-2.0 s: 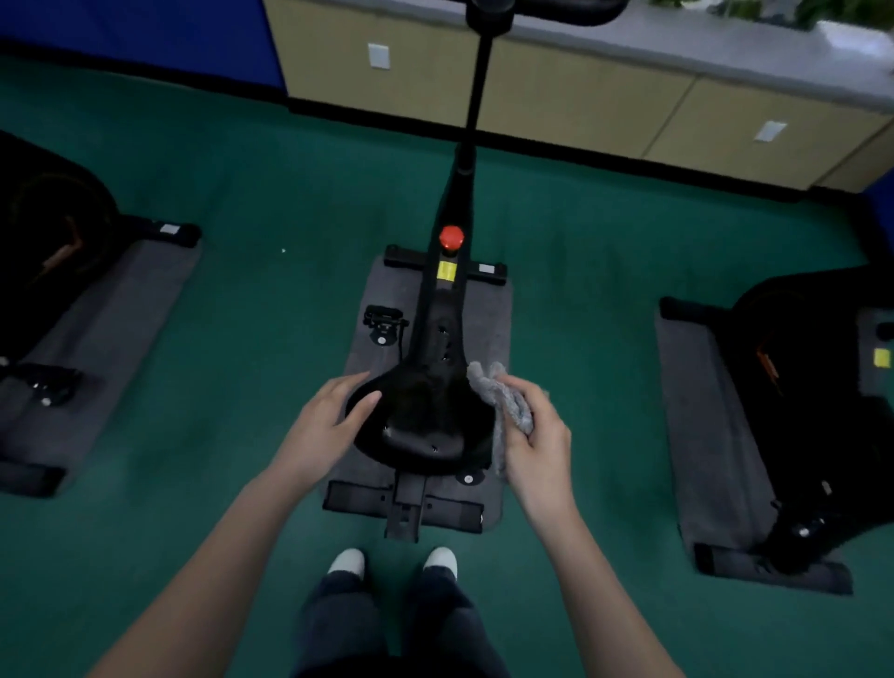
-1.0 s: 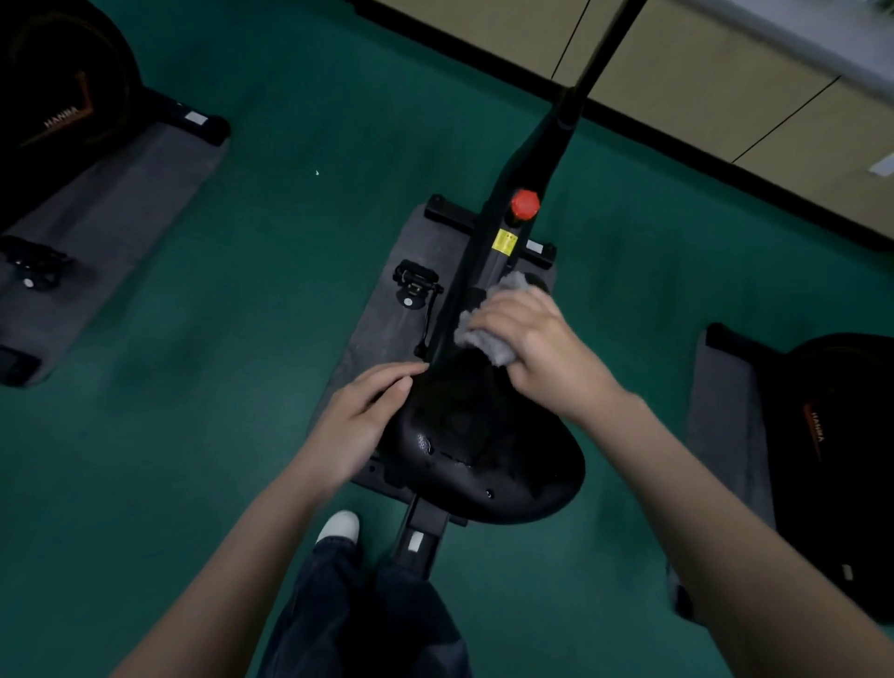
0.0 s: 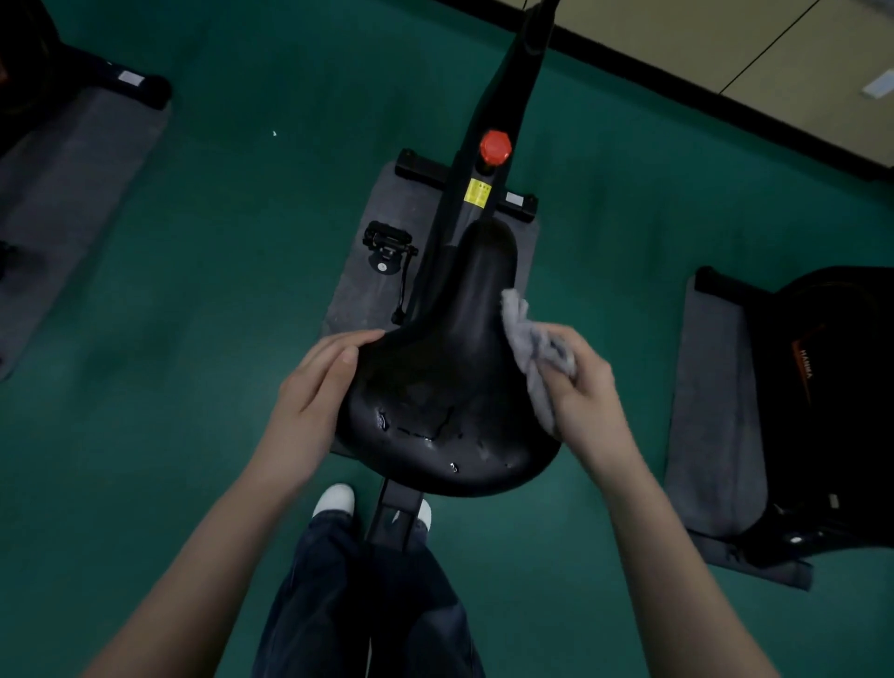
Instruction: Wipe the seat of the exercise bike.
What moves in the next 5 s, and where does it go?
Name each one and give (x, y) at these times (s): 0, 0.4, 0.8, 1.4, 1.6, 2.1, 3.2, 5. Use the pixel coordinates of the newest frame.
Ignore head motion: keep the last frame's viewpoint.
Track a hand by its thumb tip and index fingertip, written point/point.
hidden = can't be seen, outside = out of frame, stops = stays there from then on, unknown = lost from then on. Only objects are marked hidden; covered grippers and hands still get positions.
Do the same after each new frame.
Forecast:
gray towel: (536, 355) (574, 402) (568, 447) (468, 397) (432, 409) (397, 407) (336, 432) hidden
left hand: (354, 348)/(388, 337) (351, 349)/(389, 337) (348, 349)/(385, 338) (319, 381)/(349, 349) (333, 420)/(335, 375) (356, 454)/(325, 386) (424, 485)/(406, 450) (364, 461)/(349, 353)
right hand: (538, 353)/(519, 333) (560, 409)/(552, 390) (552, 464)/(562, 427) (459, 464)/(458, 387) (450, 486)/(414, 408) (434, 452)/(370, 420) (385, 430)/(336, 465) unknown

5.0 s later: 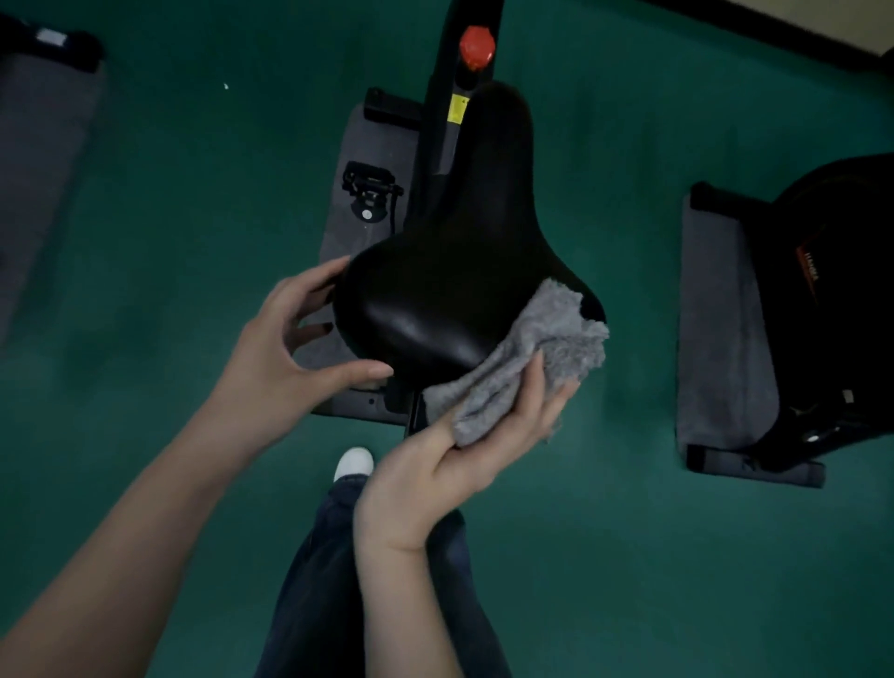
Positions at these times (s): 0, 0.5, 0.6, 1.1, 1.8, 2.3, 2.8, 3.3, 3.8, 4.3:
gray towel: hidden hidden hidden (556, 407) (758, 522) outside outside outside outside outside
left hand: (393, 371)/(356, 261) (382, 364)/(362, 257) (380, 362)/(360, 257) (376, 364)/(357, 253) (495, 346)/(504, 264) (756, 500)/(755, 397) outside outside outside outside

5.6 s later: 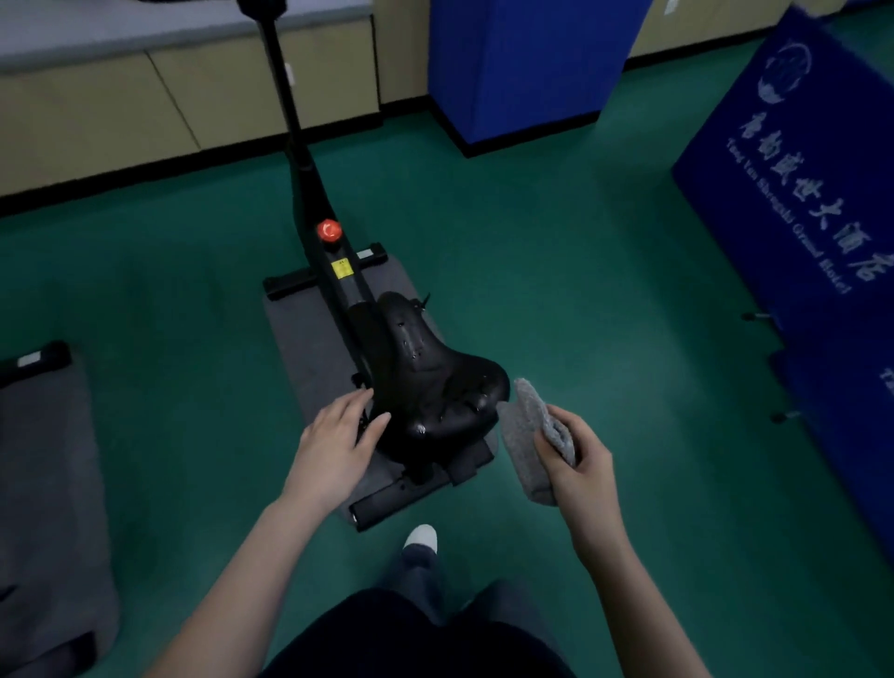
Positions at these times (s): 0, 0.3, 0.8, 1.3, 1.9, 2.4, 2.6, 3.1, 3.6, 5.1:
gray towel: (534, 438) (489, 343) (411, 325) (423, 343) (422, 307) (401, 344) (407, 360) (387, 332) (374, 316) (423, 314)
left hand: (383, 414)/(370, 385) (395, 423)/(372, 395) (402, 416)/(372, 402) (395, 415)/(373, 400) (392, 417)/(374, 398) (413, 423)/(374, 399) (439, 441)/(375, 398) (448, 451)/(377, 400) stops
right hand: (534, 436)/(536, 408) (497, 357)/(481, 324) (424, 354)/(399, 330) (434, 352)/(415, 337) (421, 309)/(415, 299) (416, 350)/(394, 345) (431, 359)/(402, 355) (399, 334)/(377, 325) (381, 312)/(361, 320) (425, 289)/(413, 299)

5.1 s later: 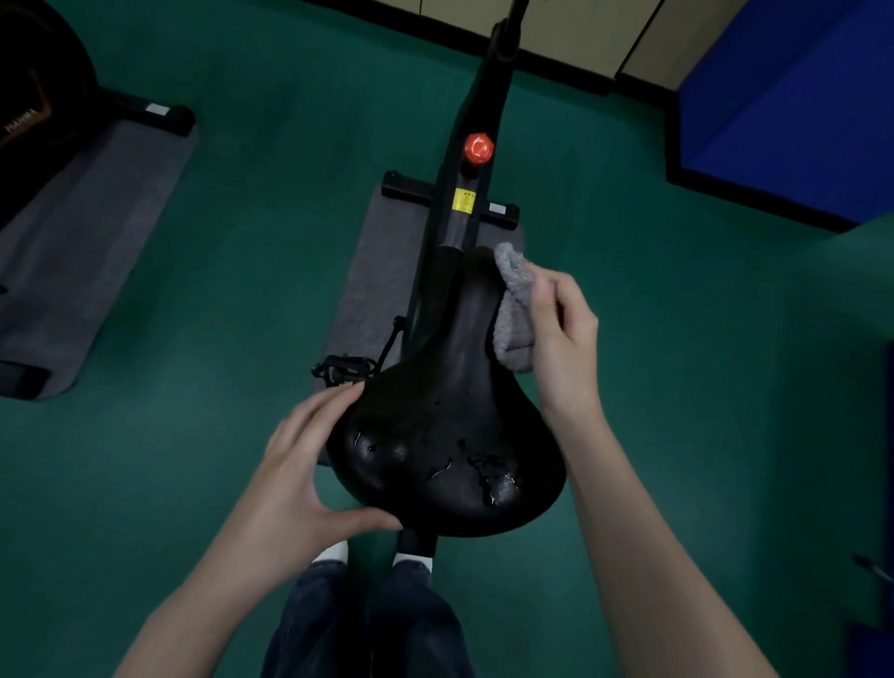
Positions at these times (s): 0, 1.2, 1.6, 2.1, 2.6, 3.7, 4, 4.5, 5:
gray towel: (513, 310) (543, 395) (566, 436) (541, 446) (570, 465) (426, 434) (415, 386) (357, 390) (320, 414)
left hand: (404, 529)/(369, 383) (400, 530)/(371, 387) (397, 532)/(372, 389) (400, 533)/(376, 392) (397, 532)/(374, 390) (394, 521)/(339, 393) (395, 522)/(334, 404) (393, 526)/(327, 422) (384, 530)/(329, 443)
right hand: (540, 278)/(515, 280) (533, 388)/(524, 379) (565, 429)/(558, 420) (543, 472)/(534, 447) (574, 477)/(579, 459) (417, 487)/(400, 449) (424, 413)/(406, 387) (373, 398)/(348, 388) (324, 409)/(308, 410)

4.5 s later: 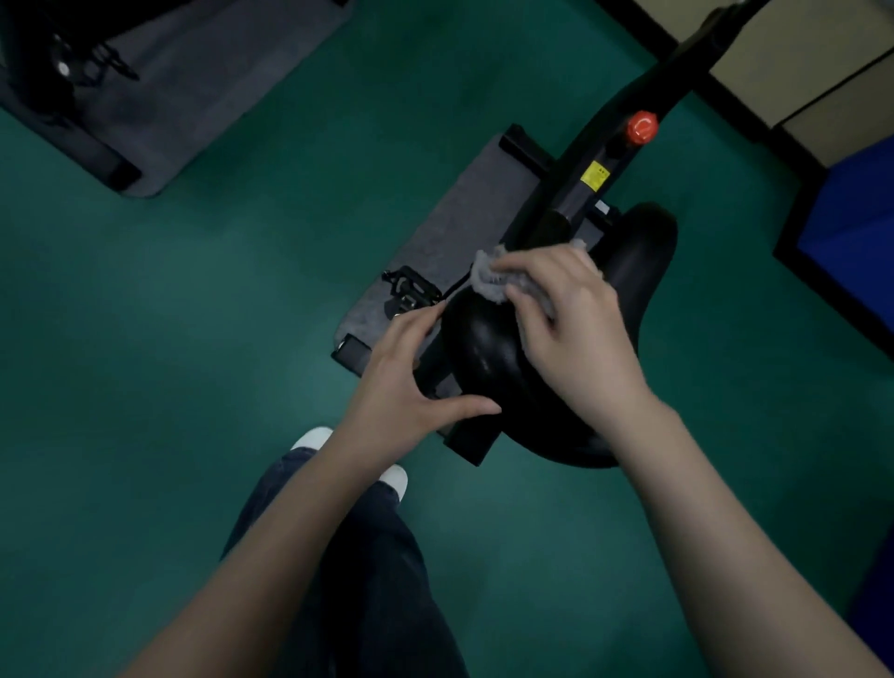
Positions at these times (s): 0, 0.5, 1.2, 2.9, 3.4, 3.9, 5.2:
gray towel: (506, 277) (467, 282) (432, 300) hidden hidden (552, 381) (743, 468)
left hand: (503, 405)/(458, 297) (498, 405)/(448, 317) (509, 422)/(464, 348) unknown
right hand: (517, 290)/(498, 272) (475, 278)/(456, 274) (413, 301)/(407, 310) unknown

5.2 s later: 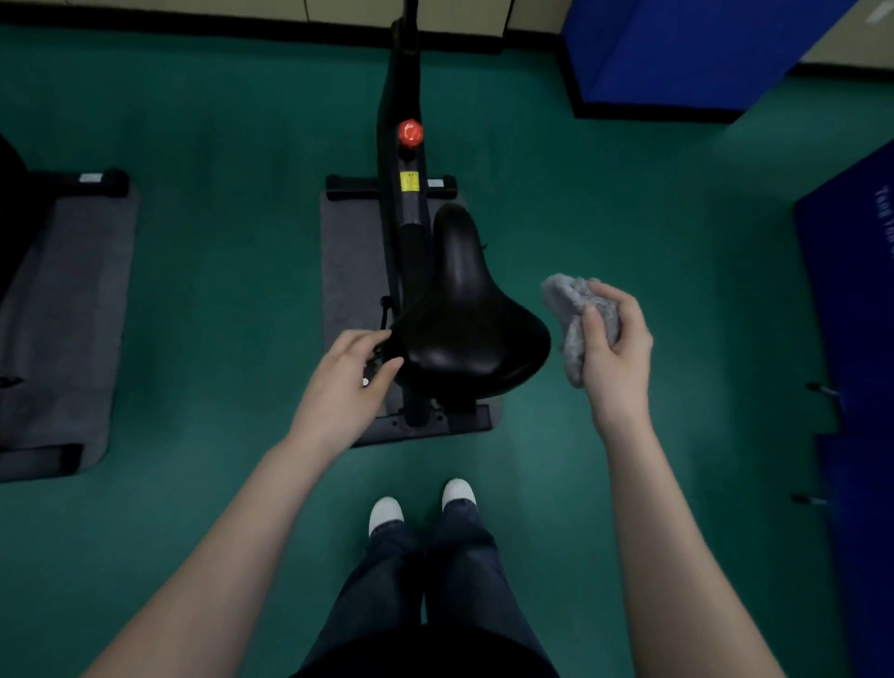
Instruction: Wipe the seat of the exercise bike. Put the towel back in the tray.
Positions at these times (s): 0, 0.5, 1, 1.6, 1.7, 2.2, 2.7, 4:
gray towel: (578, 319) (645, 319) outside outside outside outside outside outside
left hand: (398, 358)/(390, 330) (460, 345)/(445, 302) (701, 323)/(677, 277) (787, 283)/(759, 245) (784, 265)/(758, 230) (759, 145)/(729, 120) (753, 61)/(721, 44) outside
right hand: (590, 310)/(585, 290) (661, 309)/(655, 282) outside outside outside outside outside outside

